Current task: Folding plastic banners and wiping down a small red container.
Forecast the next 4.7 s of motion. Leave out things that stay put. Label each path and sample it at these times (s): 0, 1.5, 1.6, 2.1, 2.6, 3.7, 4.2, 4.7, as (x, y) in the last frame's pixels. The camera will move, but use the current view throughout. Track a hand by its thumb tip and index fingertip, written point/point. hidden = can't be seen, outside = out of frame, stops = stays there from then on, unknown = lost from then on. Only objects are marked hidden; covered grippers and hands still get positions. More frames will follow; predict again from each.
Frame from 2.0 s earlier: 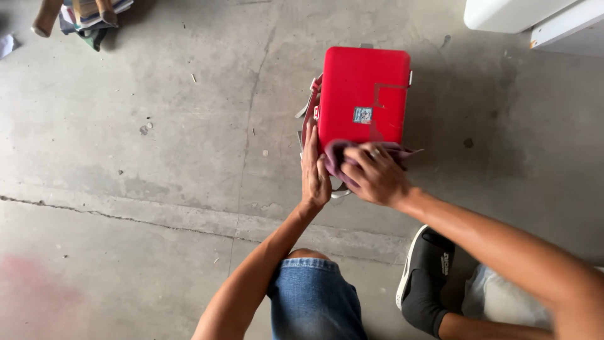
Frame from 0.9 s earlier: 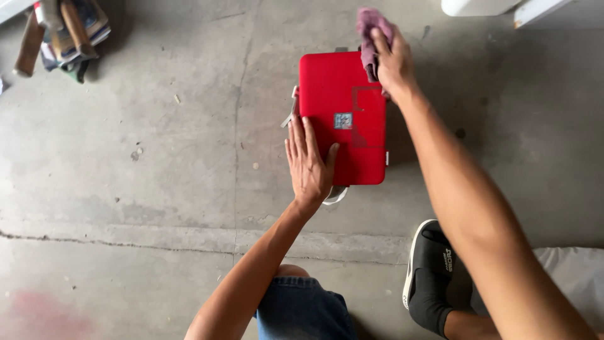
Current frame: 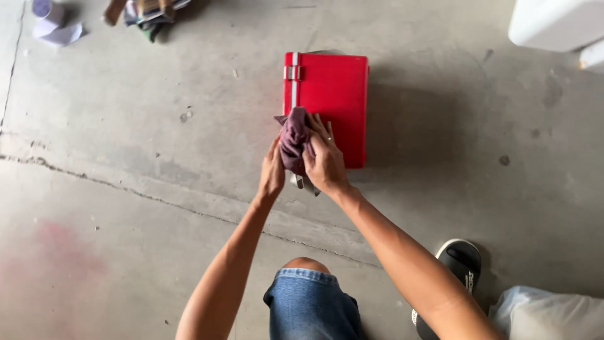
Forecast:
small red cooler box with strap: (327, 110) (306, 97) (303, 95) (311, 97) (316, 96) (325, 87) (351, 100) (405, 93)
purple cleaning cloth: (295, 140) (308, 93) (316, 112) (317, 77) (335, 181) (310, 91) (394, 121) (453, 147)
left hand: (281, 141)/(287, 131) (288, 138)/(264, 122) (287, 137)/(262, 120) (291, 136)/(266, 119) (292, 135)/(272, 120) (301, 132)/(288, 122) (326, 130)/(304, 102) (411, 132)/(418, 97)
right hand: (305, 144)/(304, 127) (305, 121)/(311, 97) (313, 152)/(313, 136) (329, 96)/(326, 65) (348, 191)/(341, 179) (320, 139)/(319, 129) (411, 128)/(414, 115) (456, 142)/(449, 135)

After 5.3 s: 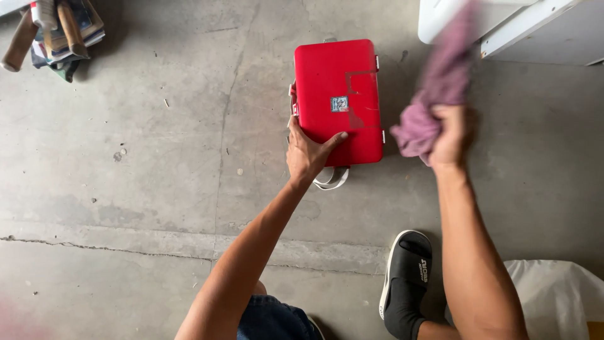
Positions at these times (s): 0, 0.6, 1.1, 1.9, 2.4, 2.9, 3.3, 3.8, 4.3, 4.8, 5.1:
small red cooler box with strap: (339, 103) (330, 103) (297, 118) (279, 133) (266, 138) (276, 161) (266, 185) (267, 190) (260, 191) (267, 194) (264, 196)
purple cleaning cloth: (436, 96) (304, 45) (342, 71) (243, 109) (293, 90) (302, 146) (281, 164) (257, 170) (281, 197) (252, 169) (231, 154)
left hand: (348, 138)/(294, 115) (335, 142)/(285, 139) (267, 126)/(252, 123) (243, 138)/(215, 125) (235, 131)/(206, 134) (240, 163)/(214, 172) (229, 196)/(211, 197) (224, 204)/(207, 204) (219, 205)/(202, 204) (226, 207)/(209, 206) (224, 207)/(208, 206)
right hand: (436, 111)/(428, 116) (323, 51)/(338, 35) (337, 77)/(353, 81) (234, 119)/(230, 95) (305, 98)/(308, 102) (306, 149)/(320, 145) (282, 180)/(293, 161) (201, 188)/(200, 175) (309, 201)/(294, 192) (202, 189)/(206, 185) (243, 156)/(239, 145)

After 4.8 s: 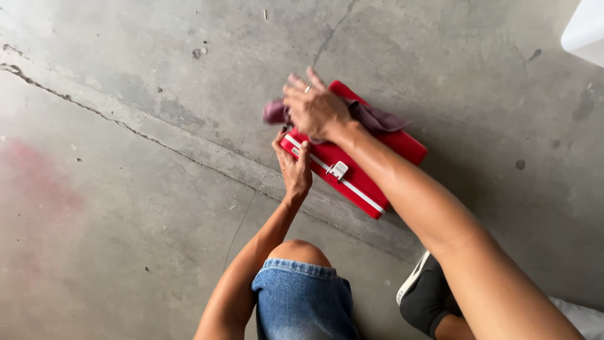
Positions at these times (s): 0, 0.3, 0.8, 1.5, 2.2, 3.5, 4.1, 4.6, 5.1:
small red cooler box with strap: (354, 149) (353, 151) (355, 151) (356, 153) (357, 139) (367, 135) (358, 120) (317, 114) (298, 106)
purple cleaning cloth: (354, 115) (346, 89) (361, 188) (416, 184) (391, 115) (379, 106) (404, 164) (401, 124) (382, 88)
left hand: (306, 143)/(285, 132) (307, 143)/(285, 132) (309, 142)/(291, 128) (310, 140)/(294, 125) (306, 132)/(288, 121) (365, 185)/(347, 148) (353, 178)/(332, 140) (288, 166)/(264, 126) (244, 154)/(216, 116)
right hand: (292, 113)/(294, 109) (360, 98)/(358, 81) (391, 200)/(384, 190) (412, 181)/(404, 171) (411, 118)/(414, 108) (404, 113)/(399, 91) (423, 144)/(407, 140) (428, 107)/(409, 102) (382, 86)/(375, 77)

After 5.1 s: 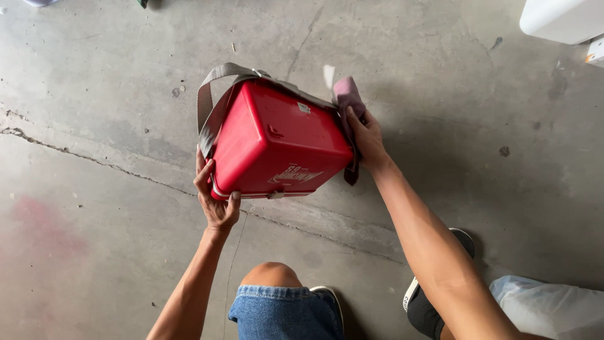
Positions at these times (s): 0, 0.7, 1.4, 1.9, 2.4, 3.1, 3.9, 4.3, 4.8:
small red cooler box with strap: (279, 140) (286, 132) (296, 136) (310, 143) (312, 155) (330, 178) (322, 168) (342, 157) (355, 124)
purple cleaning cloth: (349, 111) (363, 139) (370, 138) (371, 136) (379, 147) (368, 124) (400, 152) (412, 153) (439, 123)
left hand: (239, 188)/(211, 161) (238, 133)/(226, 123) (241, 119)/(239, 128) (256, 123)/(248, 117) (258, 137)/(246, 114) (293, 169)/(269, 122) (280, 142)/(268, 139) (299, 103)/(284, 113) (324, 91)/(288, 72)
right hand: (348, 110)/(342, 104) (352, 139)/(359, 111) (362, 124)/(357, 126) (356, 140)/(356, 122) (360, 153)/(355, 132) (346, 131)/(339, 110) (384, 177)/(405, 156) (396, 172)/(412, 152) (416, 122)/(428, 110)

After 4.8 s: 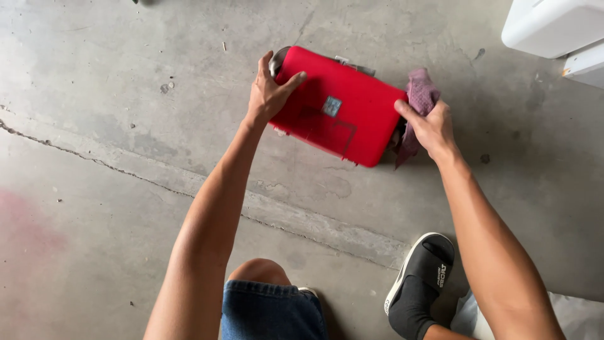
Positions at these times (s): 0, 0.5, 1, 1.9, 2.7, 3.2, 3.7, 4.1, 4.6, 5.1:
small red cooler box with strap: (335, 107) (341, 103) (335, 92) (330, 90) (336, 125) (345, 146) (346, 157) (352, 153) stops
purple cleaning cloth: (418, 106) (404, 105) (391, 91) (344, 82) (430, 138) (374, 184) (372, 158) (326, 176) (408, 121) (490, 192)
left hand: (303, 72)/(267, 52) (289, 85)/(287, 94) (284, 88)/(253, 77) (261, 71)/(260, 62) (300, 175)/(274, 144) (323, 210)/(297, 175) (326, 215)/(300, 182) (321, 209)/(300, 183) (323, 210)/(300, 183) (276, 169)/(261, 159)
right hand: (395, 104)/(407, 93) (407, 116)/(427, 105) (393, 82)/(407, 89) (310, 118)/(327, 85) (461, 108)/(450, 98) (347, 147)/(355, 112) (359, 132)/(358, 108) (313, 188)/(307, 165) (417, 109)/(417, 100) (442, 132)/(451, 139)

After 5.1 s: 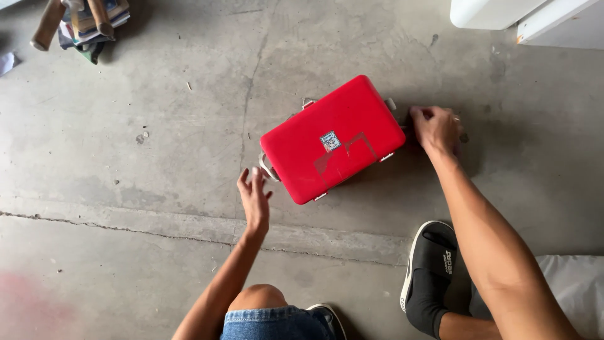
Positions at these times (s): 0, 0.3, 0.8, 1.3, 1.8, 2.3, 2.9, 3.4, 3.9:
small red cooler box with strap: (332, 140) (319, 134) (308, 142) (333, 170) (332, 168) (334, 168) (333, 168) (333, 168) (329, 163)
purple cleaning cloth: (455, 135) (362, 151) stops
left hand: (258, 169)/(244, 166) (278, 155)/(225, 134) (275, 149)/(242, 135) (308, 192)/(268, 163) (315, 201)/(277, 168) (318, 200)/(279, 164) (317, 198)/(278, 164) (313, 195)/(275, 162) (307, 191)/(269, 158)
right hand: (411, 106)/(422, 112) (357, 87)/(368, 79) (297, 113)/(302, 86) (316, 141)/(311, 133) (333, 160)/(322, 137) (336, 160)/(322, 135) (326, 139)/(322, 124) (324, 146)/(311, 118) (313, 115)/(313, 100)

